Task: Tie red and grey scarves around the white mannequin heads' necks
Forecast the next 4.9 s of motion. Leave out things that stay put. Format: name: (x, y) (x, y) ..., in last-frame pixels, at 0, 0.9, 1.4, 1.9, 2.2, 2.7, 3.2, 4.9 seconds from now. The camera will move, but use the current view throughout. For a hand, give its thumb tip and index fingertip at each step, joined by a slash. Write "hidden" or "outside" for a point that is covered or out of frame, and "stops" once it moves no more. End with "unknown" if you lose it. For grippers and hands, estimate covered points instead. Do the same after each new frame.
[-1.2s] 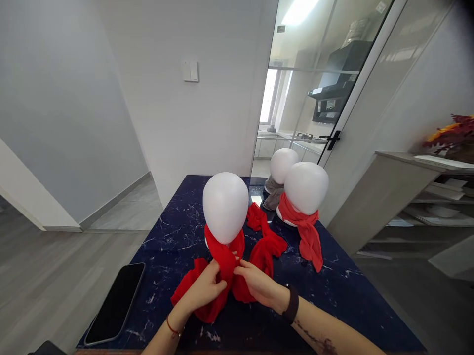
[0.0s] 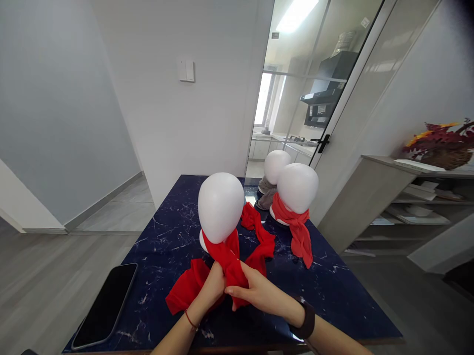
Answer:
bright red scarf: (230, 266) (218, 231) (204, 239) (203, 248) (201, 248) (210, 255) (208, 261) (197, 250)
left hand: (235, 271)/(238, 262) (220, 246)/(222, 243) (222, 252)/(218, 248) (214, 250)/(212, 249) (210, 253)/(207, 248) (217, 267)/(224, 268) (214, 279)/(218, 274) (207, 252)/(215, 258)
right hand: (230, 290)/(229, 279) (310, 126)/(279, 117) (218, 147)/(216, 146) (244, 170)/(243, 170) (260, 187)/(260, 183) (253, 250)/(248, 248) (247, 257)/(236, 271) (203, 198)/(204, 207)

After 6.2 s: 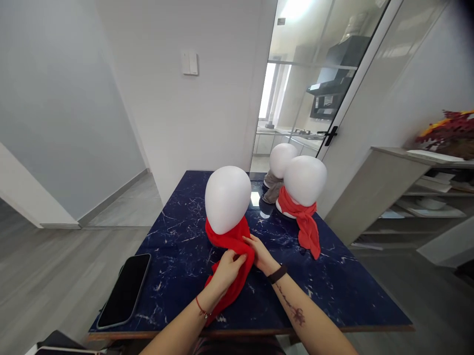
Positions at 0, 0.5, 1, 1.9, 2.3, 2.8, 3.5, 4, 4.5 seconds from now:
bright red scarf: (235, 250) (230, 258) (236, 257) (243, 240) (239, 237) (241, 239) (248, 238) (232, 233) (233, 234)
left hand: (249, 254)/(252, 252) (227, 252)/(231, 247) (242, 250)/(242, 247) (245, 239)/(246, 240) (250, 242)/(252, 243) (259, 253)/(260, 251) (240, 237)/(243, 227) (251, 240)/(255, 231) (249, 251)/(251, 242)
right hand: (241, 236)/(240, 232) (248, 233)/(243, 228) (241, 236)/(237, 238) (285, 269)/(280, 266) (246, 239)/(246, 240) (253, 221)/(244, 229) (251, 224)/(245, 222) (247, 231)/(246, 230) (249, 229)/(245, 227)

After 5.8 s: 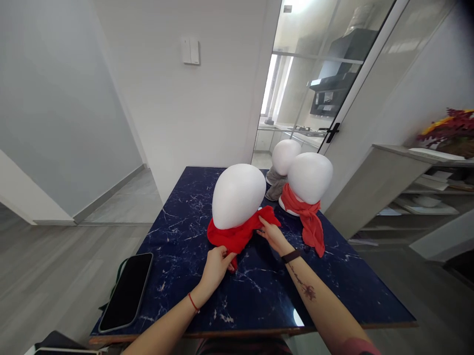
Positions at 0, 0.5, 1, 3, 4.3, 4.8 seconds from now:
bright red scarf: (237, 237) (237, 235) (242, 245) (243, 248) stops
left hand: (236, 251)/(230, 260) (239, 255)/(238, 254) (239, 243)/(249, 250) (218, 216)/(223, 211) (214, 221)/(213, 218) (236, 241)/(230, 242)
right hand: (258, 217)/(258, 216) (275, 193)/(276, 194) (238, 272)/(229, 262) unknown

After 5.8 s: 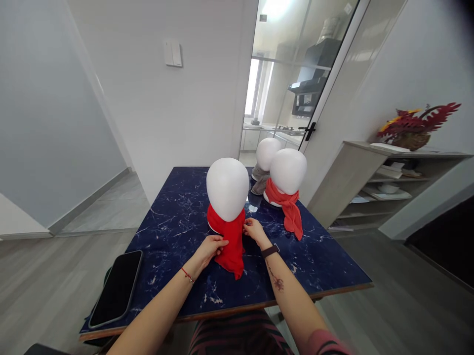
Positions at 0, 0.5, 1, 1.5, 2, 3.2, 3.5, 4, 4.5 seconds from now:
bright red scarf: (230, 240) (230, 237) (257, 242) (383, 294) (338, 258) stops
white mannequin head: (227, 189) (227, 189) (256, 183) (377, 218) (332, 206) (334, 210) stops
left hand: (232, 243)/(226, 246) (214, 220)/(217, 218) (238, 228)/(235, 217) (329, 260)/(325, 246) (307, 244)/(303, 234) (207, 275)/(211, 269) (208, 272)/(209, 260) stops

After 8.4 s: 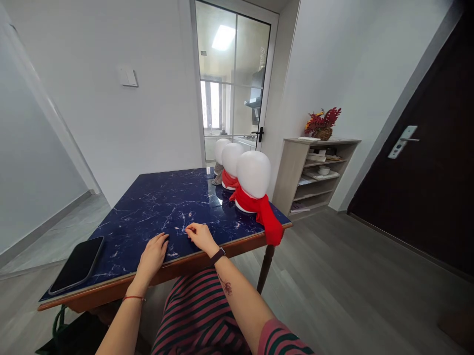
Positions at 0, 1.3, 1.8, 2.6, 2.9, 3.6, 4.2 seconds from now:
bright red scarf: (261, 208) (256, 206) (250, 205) (185, 209) (185, 206) stops
white mannequin head: (253, 176) (255, 178) (256, 178) (177, 173) (177, 171) stops
left hand: (167, 241)/(169, 235) (234, 213)/(231, 194) (242, 215)/(241, 195) (174, 194)/(173, 188) (173, 194)/(172, 187) (175, 201)/(180, 195) (178, 201)/(181, 197)
right hand: (187, 230)/(184, 231) (270, 188)/(272, 189) (251, 194)/(253, 189) (188, 187)/(189, 182) (187, 190)/(190, 183) (192, 197)/(186, 192) (193, 196)/(185, 192)

